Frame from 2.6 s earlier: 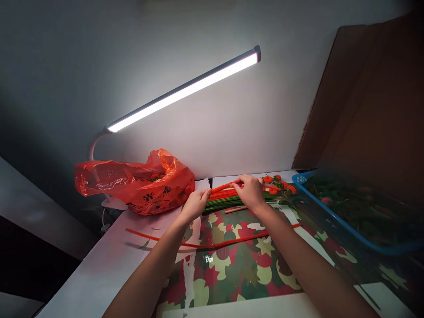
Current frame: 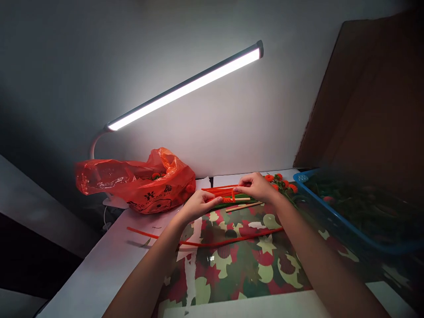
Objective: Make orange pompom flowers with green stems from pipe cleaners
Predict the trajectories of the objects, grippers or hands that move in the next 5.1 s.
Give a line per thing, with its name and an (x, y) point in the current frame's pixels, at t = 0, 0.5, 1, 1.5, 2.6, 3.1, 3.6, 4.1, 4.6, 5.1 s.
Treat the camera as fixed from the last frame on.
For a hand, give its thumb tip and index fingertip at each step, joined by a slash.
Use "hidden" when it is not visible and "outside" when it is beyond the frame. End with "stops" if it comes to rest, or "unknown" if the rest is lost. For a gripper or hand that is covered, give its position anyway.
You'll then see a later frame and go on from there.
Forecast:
orange pipe cleaner: (229, 199) (220, 182) (228, 197) (222, 190) (231, 198) (220, 184) (227, 197) (222, 183) (226, 189) (228, 196)
thin wooden stick: (233, 200) (223, 180) (232, 198) (223, 190) (233, 198) (220, 184) (227, 197) (222, 183) (226, 189) (228, 196)
left hand: (224, 200)/(205, 207) (214, 183)/(203, 197) (221, 199)/(203, 206) (217, 191)/(207, 204) (223, 198)/(205, 205) (211, 185)/(198, 199) (218, 199)/(201, 204) (214, 186)/(200, 199) (217, 191)/(203, 201) (220, 197)/(206, 206)
right hand: (233, 190)/(240, 194) (230, 186)/(238, 196) (234, 194)/(242, 198) (231, 190)/(242, 196) (237, 192)/(241, 197) (226, 186)/(225, 192) (233, 196)/(235, 198) (229, 184)/(227, 186) (235, 186)/(235, 192) (239, 192)/(239, 195)

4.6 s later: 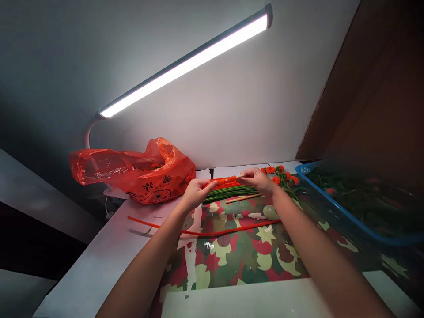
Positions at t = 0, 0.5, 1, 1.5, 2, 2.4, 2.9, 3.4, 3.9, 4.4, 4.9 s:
orange pipe cleaner: (226, 180) (228, 187) (226, 175) (229, 173) (228, 191) (225, 177) (228, 181) (216, 186) (219, 186) (217, 184) (221, 185)
thin wooden stick: (226, 180) (228, 187) (226, 175) (229, 173) (228, 191) (225, 177) (228, 181) (216, 186) (219, 186) (217, 184) (221, 185)
left hand: (217, 182)/(202, 192) (220, 188)/(206, 197) (219, 178)/(209, 192) (220, 179)/(211, 193) (220, 191)/(201, 197) (217, 179)/(202, 190) (220, 182)/(205, 193) (211, 187)/(193, 194) (214, 187)/(199, 197) (213, 177)/(208, 192) (219, 179)/(221, 195)
right hand: (235, 178)/(235, 183) (239, 183)/(239, 186) (235, 169)/(234, 171) (239, 168)/(237, 170) (236, 190)/(239, 190) (234, 170)/(234, 174) (238, 184)/(239, 181) (233, 184)/(229, 191) (236, 185)/(231, 190) (232, 188)/(226, 193) (232, 190)/(228, 194)

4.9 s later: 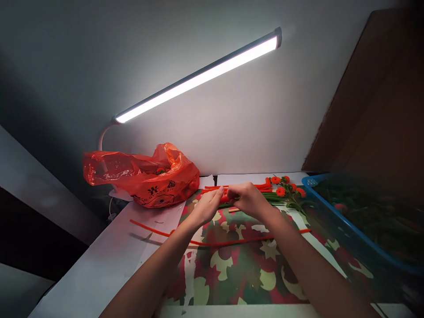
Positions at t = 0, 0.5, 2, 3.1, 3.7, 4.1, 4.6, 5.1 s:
orange pipe cleaner: (225, 193) (230, 193) (235, 187) (233, 202) (236, 202) (238, 201) (234, 200) (226, 197)
thin wooden stick: (225, 193) (232, 193) (239, 188) (236, 201) (238, 202) (239, 201) hidden hidden
left hand: (224, 187)/(225, 203) (223, 190)/(217, 200) (224, 193)/(221, 193) (231, 198)/(221, 213) (237, 205)/(227, 212) (237, 200)/(229, 215) (233, 202)/(221, 213) (230, 199)/(221, 214)
right hand: (236, 199)/(232, 203) (239, 199)/(239, 194) (249, 188)/(251, 196) (240, 202)/(244, 207) (242, 204)/(250, 210) (241, 203)/(242, 210) (236, 202)/(237, 213) (231, 202)/(236, 212)

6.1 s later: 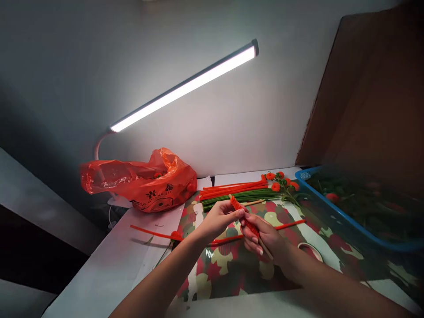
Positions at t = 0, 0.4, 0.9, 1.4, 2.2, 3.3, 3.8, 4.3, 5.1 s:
orange pipe cleaner: (244, 217) (240, 249) (239, 258) stops
thin wooden stick: (250, 226) (245, 258) (245, 268) (244, 269) (241, 262) stops
left hand: (247, 211)/(248, 215) (240, 246)/(245, 247) (238, 254)/(243, 254) (239, 256)/(242, 261) (241, 260)/(240, 263) stops
right hand: (246, 213)/(244, 226) (241, 246)/(243, 266) (241, 259)/(236, 266) (240, 258)/(237, 266) (238, 271)/(241, 275) (241, 271)/(239, 281) (242, 271)/(241, 280) stops

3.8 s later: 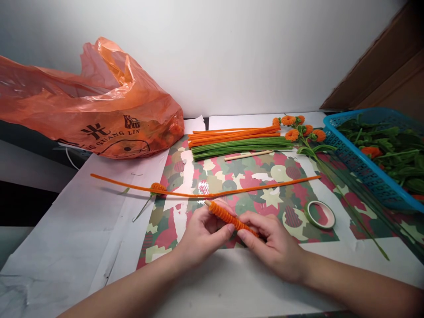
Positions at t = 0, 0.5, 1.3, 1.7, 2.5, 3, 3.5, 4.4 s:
orange pipe cleaner: (233, 221) (232, 220) (234, 220) (232, 221) (231, 220) (231, 221) (231, 222) (230, 207)
thin wooden stick: (237, 224) (237, 224) (238, 224) (237, 225) (237, 225) (237, 225) (237, 226) (238, 212)
left hand: (238, 224)/(233, 223) (238, 224)/(233, 224) (239, 223)/(234, 224) (239, 224)/(233, 226) (236, 226)/(233, 226) (238, 225)/(234, 228) (239, 226)/(234, 228) (216, 202)/(215, 202)
right hand: (239, 232)/(236, 239) (240, 233)/(236, 238) (240, 232)/(238, 237) (240, 234)/(237, 239) (239, 232)/(238, 241) (239, 232)/(239, 239) (238, 234)/(239, 241) (245, 215)/(245, 232)

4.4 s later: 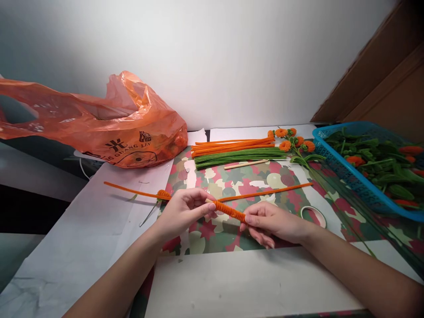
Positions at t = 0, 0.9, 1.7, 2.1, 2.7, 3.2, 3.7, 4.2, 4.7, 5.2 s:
orange pipe cleaner: (229, 211) (234, 219) (233, 229) (236, 231) (232, 220) (223, 218) (227, 203) (228, 217) (215, 200) (217, 200)
thin wooden stick: (237, 216) (245, 221) (244, 232) (239, 230) (237, 220) (231, 222) (240, 204) (238, 217) (244, 197) (250, 196)
left hand: (218, 205)/(216, 206) (216, 221)/(217, 217) (227, 227)/(219, 230) (232, 230)/(222, 237) (228, 221)/(218, 227) (235, 231)/(234, 208) (214, 206)/(214, 191) (222, 219)/(217, 225) (210, 202)/(199, 211) (207, 201)/(198, 212)
right hand: (243, 218)/(244, 234) (247, 211)/(253, 245) (240, 229)/(251, 248) (239, 235)/(254, 244) (240, 224)/(249, 229) (242, 217)/(247, 236) (247, 206)/(247, 213) (243, 218)/(237, 224) (254, 194)/(248, 199) (260, 188)/(255, 194)

